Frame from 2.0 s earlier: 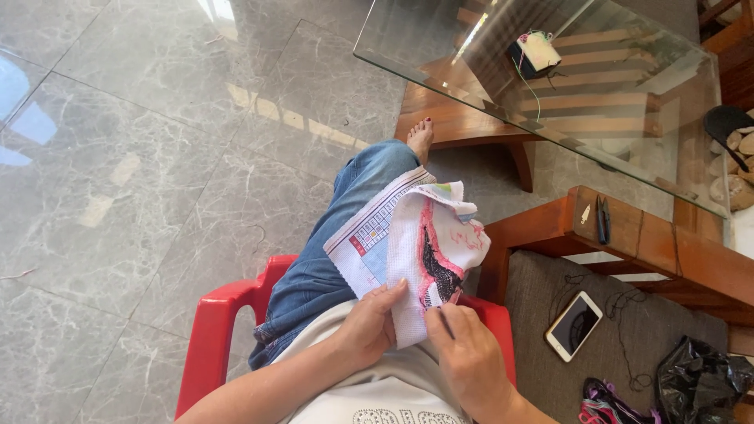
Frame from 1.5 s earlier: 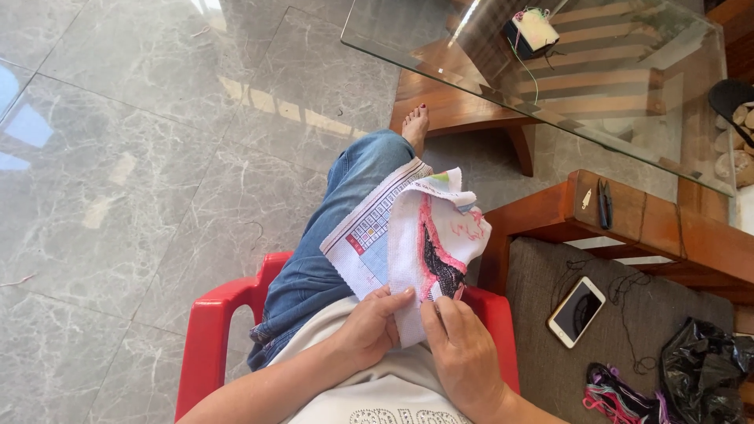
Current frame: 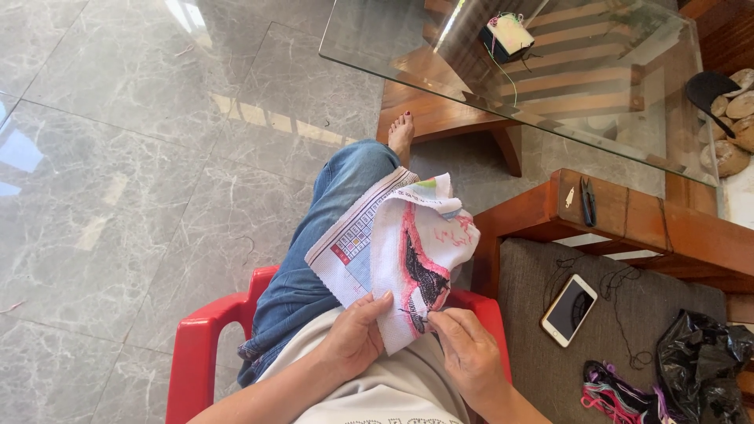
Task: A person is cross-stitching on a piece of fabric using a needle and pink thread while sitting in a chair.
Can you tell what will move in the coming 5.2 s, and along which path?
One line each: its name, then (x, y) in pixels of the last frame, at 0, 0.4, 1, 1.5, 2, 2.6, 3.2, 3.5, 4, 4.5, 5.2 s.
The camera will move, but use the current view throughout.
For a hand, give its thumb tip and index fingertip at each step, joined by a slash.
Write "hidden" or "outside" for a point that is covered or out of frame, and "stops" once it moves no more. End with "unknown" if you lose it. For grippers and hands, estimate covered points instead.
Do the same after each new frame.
white cross-stitch fabric: (396, 250) (393, 251) (393, 252) (392, 252) (393, 252) (388, 246) (367, 243) stops
sewing needle: (422, 317) (418, 318) (416, 321) (416, 321) (415, 322) (395, 312) (346, 303) (340, 306) (337, 303) (334, 301) (330, 290)
left hand: (392, 295)/(405, 289) (412, 326)/(409, 296) (414, 329)/(408, 302) (415, 330)/(408, 304) (416, 330)/(409, 304) (394, 317)/(372, 280) (334, 308)/(332, 298) (339, 313)/(337, 302) (344, 316)/(341, 308) (331, 303)/(329, 304) (328, 294)/(325, 291)
right hand: (437, 325)/(432, 314) (435, 323)/(428, 316) (435, 323)/(420, 316) (438, 324)/(424, 317) (433, 325)/(420, 320) (406, 320)/(401, 309) (356, 308)/(347, 302) (356, 307)/(346, 300) (358, 308)/(345, 303) (341, 316)/(342, 302) (339, 290)/(338, 294)

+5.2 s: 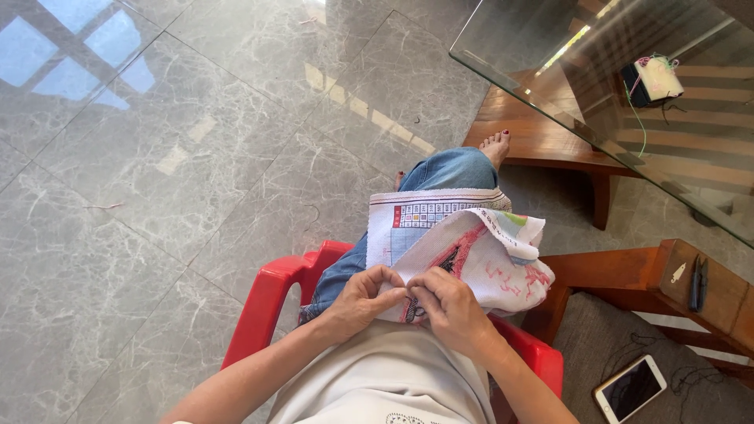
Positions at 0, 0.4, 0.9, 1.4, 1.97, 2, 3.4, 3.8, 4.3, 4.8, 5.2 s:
black thread snips: (699, 284) (699, 284) (699, 284) (699, 284) (699, 284) (699, 284) (718, 280) (448, 295) (487, 273) (696, 296) (706, 295)
left hand: (403, 292)/(400, 287) (397, 296)/(391, 282) (395, 300)/(389, 277) (403, 312)/(402, 283) (408, 310)/(412, 304) (406, 304)/(410, 303) (399, 289)/(401, 292) (397, 286)/(399, 285) (384, 273)/(385, 275) (474, 307)/(469, 315) (479, 321)/(474, 324)
right hand: (416, 291)/(412, 295) (402, 306)/(408, 306) (407, 298)/(405, 287) (405, 293)/(406, 298) (397, 276)/(394, 279) (397, 276)/(393, 278) (719, 292)/(723, 279) (451, 322)/(448, 282) (500, 288)/(496, 264) (695, 294)/(703, 300) (545, 296)/(539, 288)

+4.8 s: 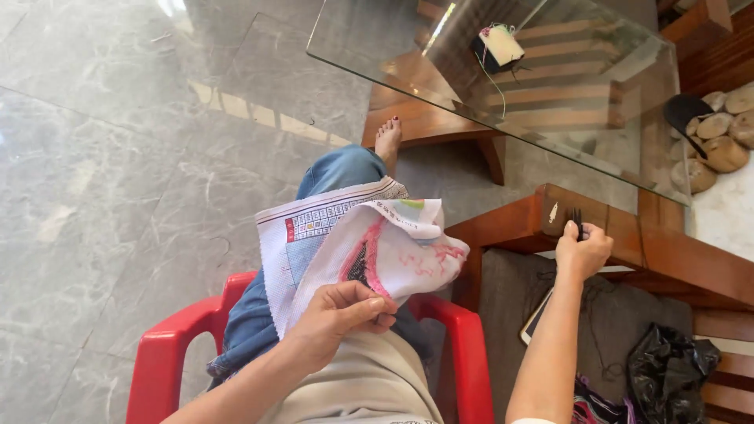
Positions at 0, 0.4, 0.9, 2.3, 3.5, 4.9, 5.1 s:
long black thread strand: hidden hidden hidden hidden (659, 222) (268, 153) (333, 211)
left hand: (382, 302)/(381, 310) (393, 311)/(390, 316) (368, 296)/(374, 303) (349, 312)/(356, 319) (477, 264)/(473, 276) (198, 144)/(193, 150) (162, 160)/(155, 164)
right hand: (575, 223)/(581, 226) (450, 266)/(444, 261) (393, 284)/(395, 292) (358, 325)/(365, 314) (682, 247)/(672, 248) (368, 215)/(357, 221) (449, 221)/(444, 224)

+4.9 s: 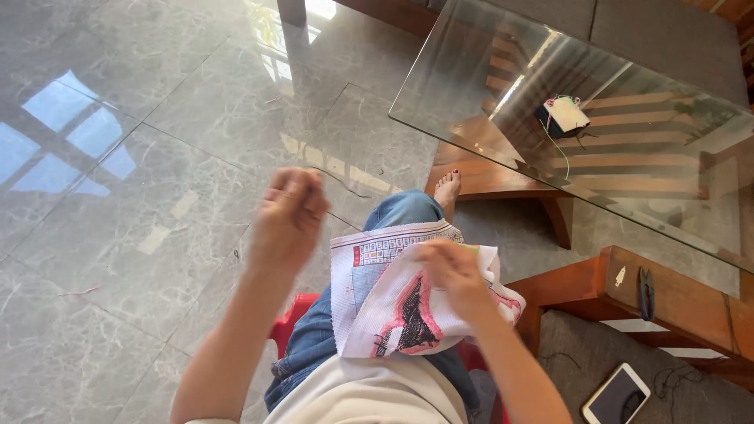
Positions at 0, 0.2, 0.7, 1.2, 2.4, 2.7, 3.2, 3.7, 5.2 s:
small white needle threader: (620, 277) (620, 277) (620, 277) (620, 277) (444, 307) (430, 311) stops
long black thread strand: (351, 192) (395, 248) (441, 265) (469, 275) (401, 273) (399, 276) (438, 291) (437, 291) (449, 295)
left hand: (303, 180)/(299, 184) (267, 191)/(262, 194) (367, 232)/(368, 233) (433, 272)/(431, 279) (429, 320)/(430, 317) stops
right hand: (426, 253)/(416, 258) (502, 270)/(497, 273) (514, 271)/(503, 270) (577, 276)/(585, 264) (454, 313)/(456, 311) (438, 312)/(440, 314) (442, 313)/(444, 313) (439, 313)/(439, 312) (437, 317)/(439, 317)

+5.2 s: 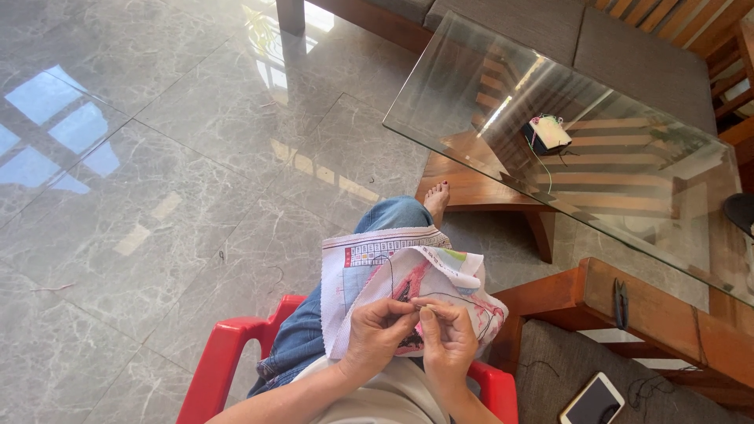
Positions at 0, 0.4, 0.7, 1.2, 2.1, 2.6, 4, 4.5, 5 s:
small white needle threader: (419, 307) (423, 313) (422, 314) (443, 310) (416, 315) (432, 326) (420, 328) hidden hidden
sewing needle: (416, 309) (419, 316) (418, 315) hidden hidden (418, 316) (414, 313) (437, 302) hidden
long black thread strand: (438, 293) (440, 292) (442, 296) (439, 295) (448, 296) (448, 310) (448, 311) (467, 305) (446, 275)
left hand: (417, 316)/(416, 311) (418, 320)/(418, 316) (419, 318)/(417, 316) (407, 317)/(425, 305) (413, 337)/(429, 293) (409, 318)/(413, 325) (408, 308)/(409, 310) (436, 305)/(435, 308) (383, 217)/(392, 220)
right hand: (426, 313)/(428, 313) (427, 317)/(434, 321) (426, 317)/(429, 321) (448, 313)/(453, 317) (420, 322)/(426, 324) (436, 331)/(441, 337) (425, 338)/(432, 351) unknown

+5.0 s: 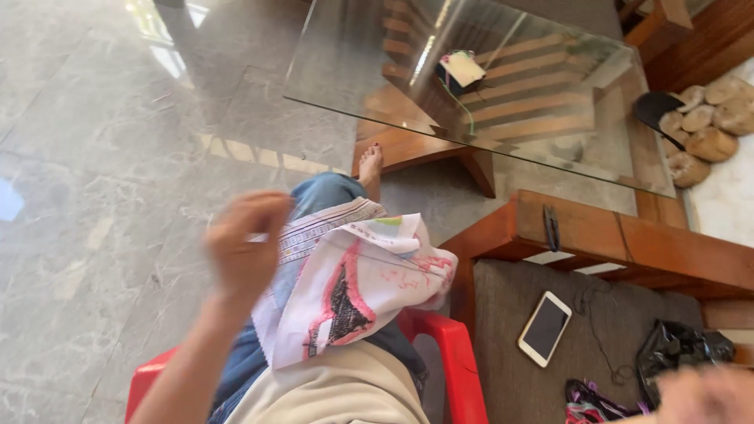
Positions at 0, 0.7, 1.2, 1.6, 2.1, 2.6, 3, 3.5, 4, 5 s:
small white needle threader: hidden (576, 223) (571, 228) (566, 234) (555, 246) stops
sewing needle: hidden hidden hidden hidden (288, 254) (465, 219) (540, 215) (329, 233) (316, 242) hidden
long black thread strand: (365, 256) (269, 253) (198, 250) (274, 263) (225, 301) (332, 227) (171, 200) (130, 295) (149, 286) (260, 257)
right hand: (698, 346)/(693, 340) (581, 225)/(580, 233) (580, 229)/(581, 222) (539, 182)/(542, 171) (300, 268)/(288, 262) (437, 225)/(434, 220) (506, 227)/(501, 220) (355, 239)/(353, 232) (341, 241)/(334, 242) (323, 221)/(316, 194)

